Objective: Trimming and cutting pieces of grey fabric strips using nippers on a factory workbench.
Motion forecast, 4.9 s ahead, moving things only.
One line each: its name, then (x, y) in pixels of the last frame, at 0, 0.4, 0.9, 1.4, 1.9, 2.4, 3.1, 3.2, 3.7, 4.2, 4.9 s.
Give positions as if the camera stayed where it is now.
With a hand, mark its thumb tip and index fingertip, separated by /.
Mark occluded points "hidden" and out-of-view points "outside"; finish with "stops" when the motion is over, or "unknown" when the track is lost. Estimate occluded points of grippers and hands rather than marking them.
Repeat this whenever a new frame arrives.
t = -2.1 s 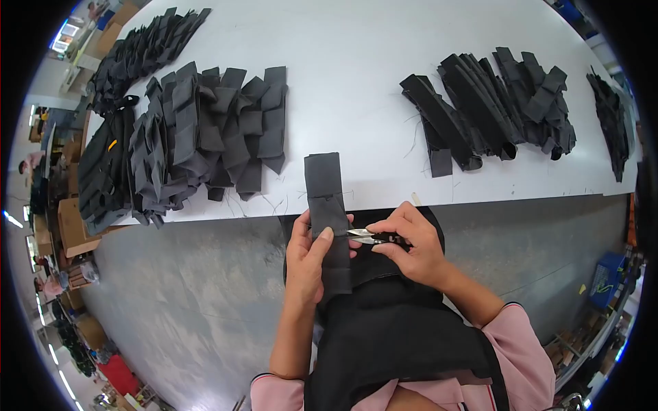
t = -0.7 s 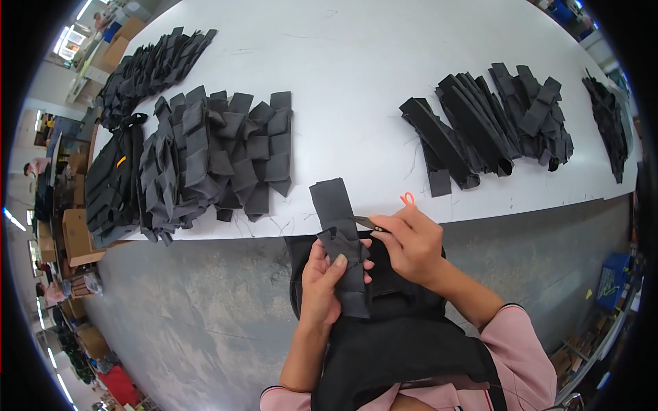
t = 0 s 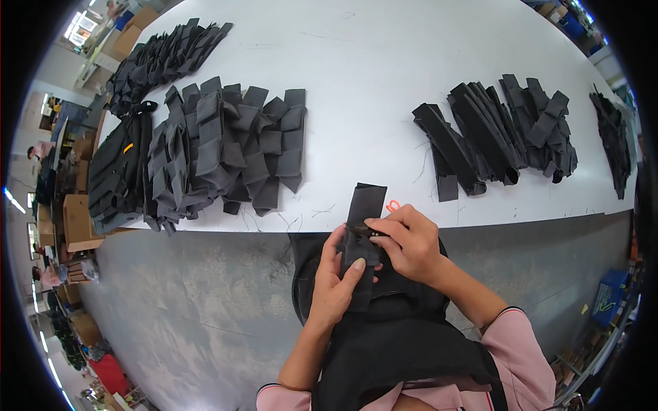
thread nippers with orange cord: (372, 232) (372, 231) (380, 259) (374, 271) (377, 270) (372, 277) (365, 276) (373, 291) (374, 301) (367, 305) (360, 258)
grey fabric strip: (361, 247) (362, 248) (327, 222) (322, 215) (320, 216) (321, 215) (330, 218) (330, 219) (329, 219) (323, 215) (320, 202)
left hand: (363, 259)/(346, 225) (364, 262)/(347, 229) (324, 223)/(332, 211) (313, 212)/(324, 202) (308, 211)/(321, 205) (309, 210)/(319, 202) (317, 210)/(330, 205) (317, 211)/(330, 206) (316, 213)/(329, 207) (315, 207)/(321, 200) (315, 206)/(323, 197)
right hand: (379, 236)/(373, 222) (378, 238)/(375, 224) (380, 265)/(375, 250) (376, 275)/(368, 263) (382, 274)/(373, 263) (379, 279)/(371, 267) (380, 278)/(365, 272) (382, 292)/(368, 284) (384, 294)/(369, 286) (374, 293)/(363, 292) (357, 259)/(345, 245)

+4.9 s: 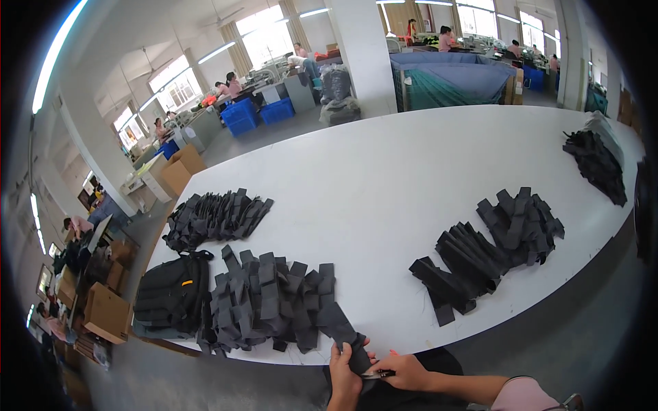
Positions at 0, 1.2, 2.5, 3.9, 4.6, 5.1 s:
thread nippers with orange cord: (379, 374) (387, 357) (387, 366) (394, 364) (395, 331) (400, 358)
grey fabric strip: (347, 339) (346, 335) (353, 341) (361, 344) (384, 368) (375, 379)
left hand: (344, 341)/(350, 336) (341, 334)/(336, 324) (345, 335)/(350, 329) (350, 338)/(361, 333) (388, 378)/(389, 370) (376, 371)/(372, 362)
right hand: (378, 375)/(368, 366) (382, 371)/(381, 347) (393, 369)/(385, 360) (394, 368)/(391, 357) (382, 334)/(385, 337) (396, 360)/(395, 351)

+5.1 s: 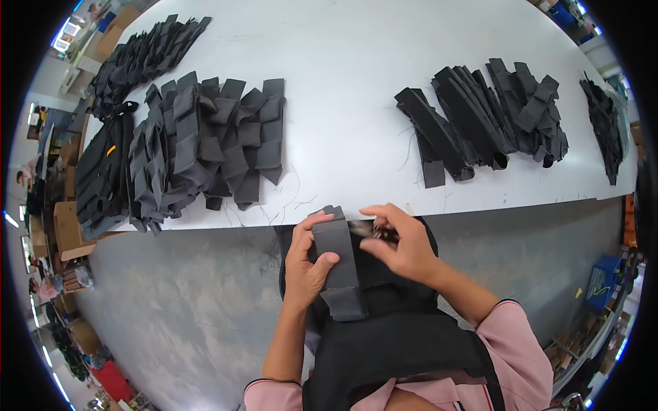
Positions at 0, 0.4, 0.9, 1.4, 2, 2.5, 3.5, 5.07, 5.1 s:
thread nippers with orange cord: (374, 232) (372, 237) (370, 240) (369, 239) (364, 240) (356, 236) (365, 202) (361, 206) (363, 212)
grey fabric strip: (338, 262) (339, 257) (336, 255) (339, 253) (340, 252) (334, 249) (328, 192) (315, 209) (315, 212)
left hand: (342, 253)/(333, 232) (348, 261)/(339, 234) (346, 258)/(337, 240) (351, 259)/(343, 238) (351, 257)/(343, 237) (336, 246)/(335, 229) (295, 175)/(309, 174) (313, 214)/(318, 210) (313, 216)/(318, 211)
right hand: (369, 235)/(368, 221) (370, 243)/(370, 229) (369, 248)/(371, 231) (368, 248)/(374, 232) (360, 247)/(368, 236) (352, 244)/(356, 229) (351, 213)/(359, 205) (357, 213)/(354, 196) (361, 217)/(359, 199)

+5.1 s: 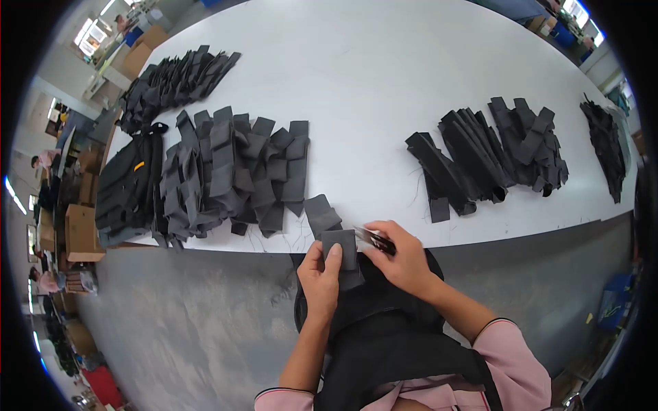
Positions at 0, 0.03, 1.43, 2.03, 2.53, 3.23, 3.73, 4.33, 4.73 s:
thread nippers with orange cord: (375, 240) (376, 246) (368, 261) (371, 264) (370, 265) (374, 264) (388, 263) (372, 258) (382, 244)
grey fabric strip: (335, 242) (335, 245) (345, 260) (348, 262) (348, 264) (352, 270) (345, 262) (354, 268) (347, 264)
left hand: (333, 246)/(338, 243) (333, 248)/(337, 244) (353, 266)/(351, 264) (354, 270)/(354, 269) (354, 273)/(354, 272) (335, 267)/(352, 257) (341, 263)/(349, 260) (345, 251)/(352, 250) (343, 251)/(352, 256)
right hand: (371, 247)/(370, 232) (374, 250)/(373, 235) (376, 264)/(364, 249) (377, 267)/(367, 253) (376, 270)/(367, 256) (371, 271)/(365, 257) (378, 272)/(382, 254) (358, 262)/(359, 252) (374, 251)/(375, 237)

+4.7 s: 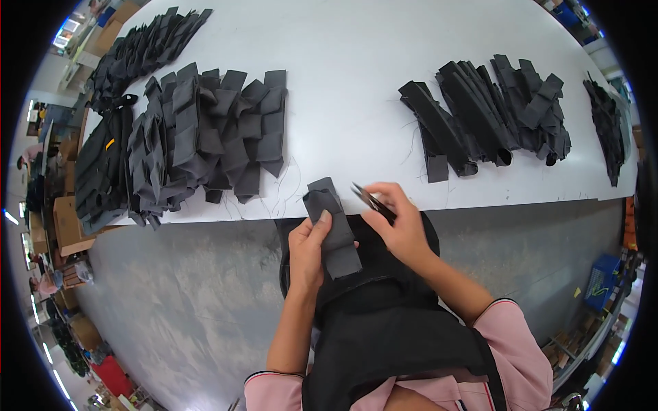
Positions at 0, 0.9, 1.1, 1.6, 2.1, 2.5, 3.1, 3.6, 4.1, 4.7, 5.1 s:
thread nippers with orange cord: (374, 203) (375, 239) (375, 239) (372, 239) (381, 237) (380, 234) (368, 242) (382, 241) (372, 253) (375, 251) (384, 248)
grey fabric strip: (333, 226) (336, 229) (337, 229) (338, 229) (338, 228) (341, 232) (344, 235) (349, 238) (352, 240) (355, 240) (358, 240)
left hand: (328, 211)/(339, 217) (330, 212)/(339, 215) (330, 211)/(338, 214) (331, 210)/(340, 216) (334, 212)/(340, 211) (338, 215)/(343, 214) (339, 214)/(348, 217) (345, 220)/(353, 218) (350, 222)/(358, 218) (354, 221)/(360, 217) (359, 223)/(367, 219)
right hand: (365, 212)/(366, 195) (374, 247)/(375, 229) (374, 247)/(374, 227) (377, 245)/(373, 228) (381, 245)/(380, 229) (380, 241)/(379, 230) (378, 247)/(372, 234) (379, 253)/(386, 236) (383, 254)/(383, 251) (387, 256)/(389, 250) (381, 263)/(383, 247)

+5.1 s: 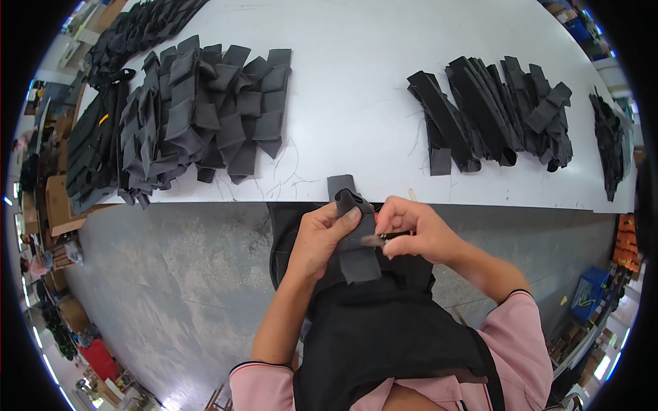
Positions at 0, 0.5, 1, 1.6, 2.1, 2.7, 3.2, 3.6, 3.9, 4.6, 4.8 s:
thread nippers with orange cord: (383, 238) (378, 241) (381, 241) (440, 163) (451, 132) (396, 131) (368, 138) (374, 152) (380, 179) (363, 190) (369, 197)
grey fabric strip: (355, 228) (356, 225) (355, 227) (266, 158) (163, 111) (181, 99) stops
grey fabric strip: (445, 121) (445, 121) (445, 121) (445, 121) (439, 108) (377, 112) (346, 120) (350, 171) (334, 186) (336, 191) (335, 192)
left hand: (359, 211)/(366, 207) (357, 207)/(363, 204) (354, 209)/(359, 206) (279, 186)/(275, 172) (166, 126)/(153, 120) (390, 156)/(347, 84) (339, 151)/(325, 127) (331, 180)/(336, 170) (305, 164)/(326, 172) (312, 167)/(333, 184) (309, 168)/(329, 185)
right hand: (380, 253)/(383, 236) (382, 250)/(386, 234) (384, 250)/(389, 235) (432, 160)/(427, 152) (441, 131)/(455, 111) (384, 145)/(383, 111) (347, 148)/(353, 127) (371, 170)/(362, 153) (365, 194)/(378, 157) (371, 199)/(363, 181) (374, 203)/(371, 180)

